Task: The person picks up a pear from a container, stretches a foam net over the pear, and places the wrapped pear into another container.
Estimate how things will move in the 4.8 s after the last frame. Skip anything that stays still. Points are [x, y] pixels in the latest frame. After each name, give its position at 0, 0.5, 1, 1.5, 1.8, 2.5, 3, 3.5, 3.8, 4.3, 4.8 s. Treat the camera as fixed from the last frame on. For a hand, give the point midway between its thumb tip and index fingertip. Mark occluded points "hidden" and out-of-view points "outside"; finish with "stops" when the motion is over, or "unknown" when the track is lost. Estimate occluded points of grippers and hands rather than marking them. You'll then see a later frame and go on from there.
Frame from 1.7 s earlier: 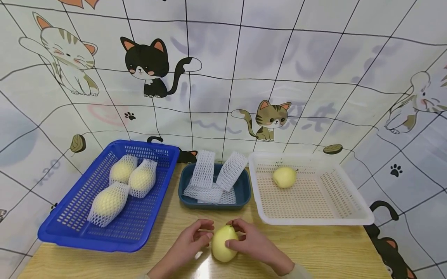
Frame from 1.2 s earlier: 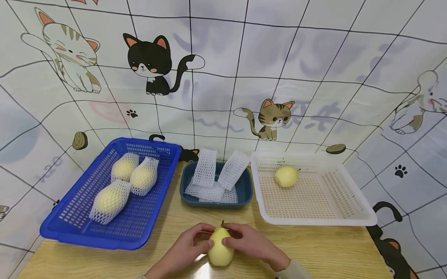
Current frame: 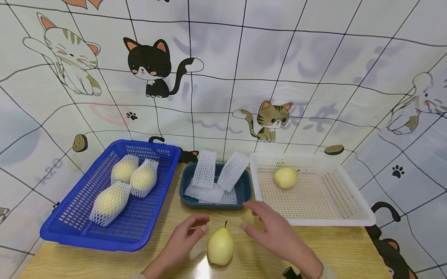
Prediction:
white foam net sleeve: [233, 171] [233, 171] [233, 171] [232, 172] [233, 172] [238, 178] [238, 197] [238, 209] [237, 211] [228, 208] [224, 203]
left hand: [211, 222] [206, 218] [202, 219] [198, 219] [198, 219] [203, 216] [210, 208] [224, 215] [225, 218] [212, 208] [211, 204]
right hand: [244, 214] [254, 165] [246, 147] [241, 153] [241, 157] [251, 163] [256, 181] [257, 193] [255, 193] [257, 188] [240, 214]

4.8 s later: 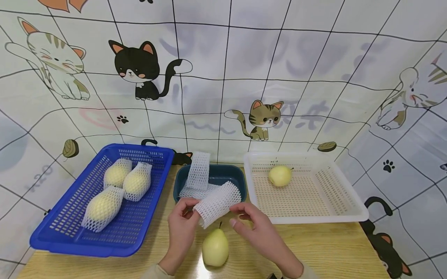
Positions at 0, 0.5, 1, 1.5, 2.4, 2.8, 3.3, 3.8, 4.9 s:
white foam net sleeve: [217, 204] [221, 203] [219, 207] [226, 220] [223, 218] [229, 215] [225, 208] [221, 210] [220, 211]
left hand: [204, 205] [216, 212] [221, 217] [223, 218] [213, 206] [223, 220] [211, 207] [205, 201] [212, 220]
right hand: [233, 215] [224, 219] [226, 215] [235, 211] [240, 211] [244, 205] [245, 201] [243, 201] [234, 226]

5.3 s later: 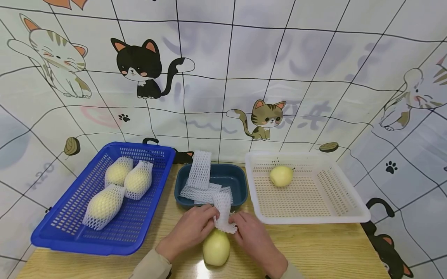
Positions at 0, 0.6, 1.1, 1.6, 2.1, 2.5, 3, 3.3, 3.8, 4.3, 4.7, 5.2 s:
yellow pear: [216, 248] [216, 248] [215, 252] [216, 253] [216, 251] [217, 249] [217, 245] [217, 243] [215, 245] [216, 249] [217, 244] [218, 234]
white foam net sleeve: [223, 212] [221, 219] [220, 229] [220, 229] [219, 228] [220, 229] [220, 229] [219, 229] [217, 232] [218, 231] [218, 228] [218, 225]
left hand: [218, 219] [212, 230] [214, 247] [217, 246] [219, 246] [220, 246] [219, 244] [218, 243] [218, 245] [221, 245] [221, 243] [220, 236]
right hand: [236, 226] [237, 235] [227, 250] [224, 245] [223, 246] [224, 245] [226, 242] [227, 241] [225, 241] [221, 244] [223, 242] [226, 236]

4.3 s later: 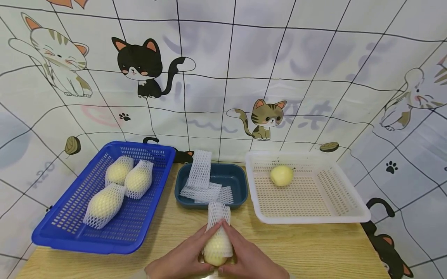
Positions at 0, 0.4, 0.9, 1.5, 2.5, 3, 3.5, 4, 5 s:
yellow pear: [217, 248] [217, 243] [218, 233] [217, 232] [216, 236] stops
white foam net sleeve: [219, 230] [218, 228] [218, 224] [217, 221] [216, 229] [216, 229] [214, 232] [216, 236] [215, 237]
left hand: [221, 244] [222, 242] [220, 236] [212, 226] [220, 235] [216, 233] [214, 235] [209, 223] [217, 230]
right hand: [222, 244] [223, 242] [226, 236] [225, 231] [222, 237] [224, 236] [224, 242] [232, 224] [227, 227]

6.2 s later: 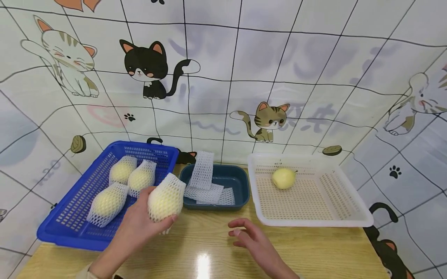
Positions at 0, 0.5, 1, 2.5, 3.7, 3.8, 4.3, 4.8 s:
yellow pear: [165, 202] [137, 194] [135, 203] [132, 214] stops
white foam net sleeve: [166, 201] [137, 193] [135, 204] [132, 215] stops
left hand: [169, 202] [137, 196] [135, 206] [199, 198] [267, 235] stops
right hand: [234, 228] [233, 232] [231, 233] [272, 220] [300, 175] [301, 171] [305, 157] [297, 162]

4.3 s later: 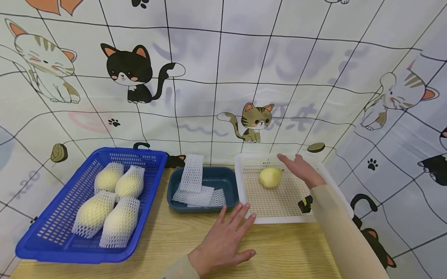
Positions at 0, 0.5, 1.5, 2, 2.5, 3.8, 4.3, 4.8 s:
yellow pear: [270, 177] [270, 177] [271, 178] [276, 173] [279, 175] [219, 245] [210, 250] [209, 248]
left hand: [258, 233] [258, 233] [258, 234] [258, 234] [255, 231] [194, 210] stops
right hand: [292, 155] [284, 160] [272, 173] [274, 168] [280, 166] [220, 233] [210, 241] [209, 244]

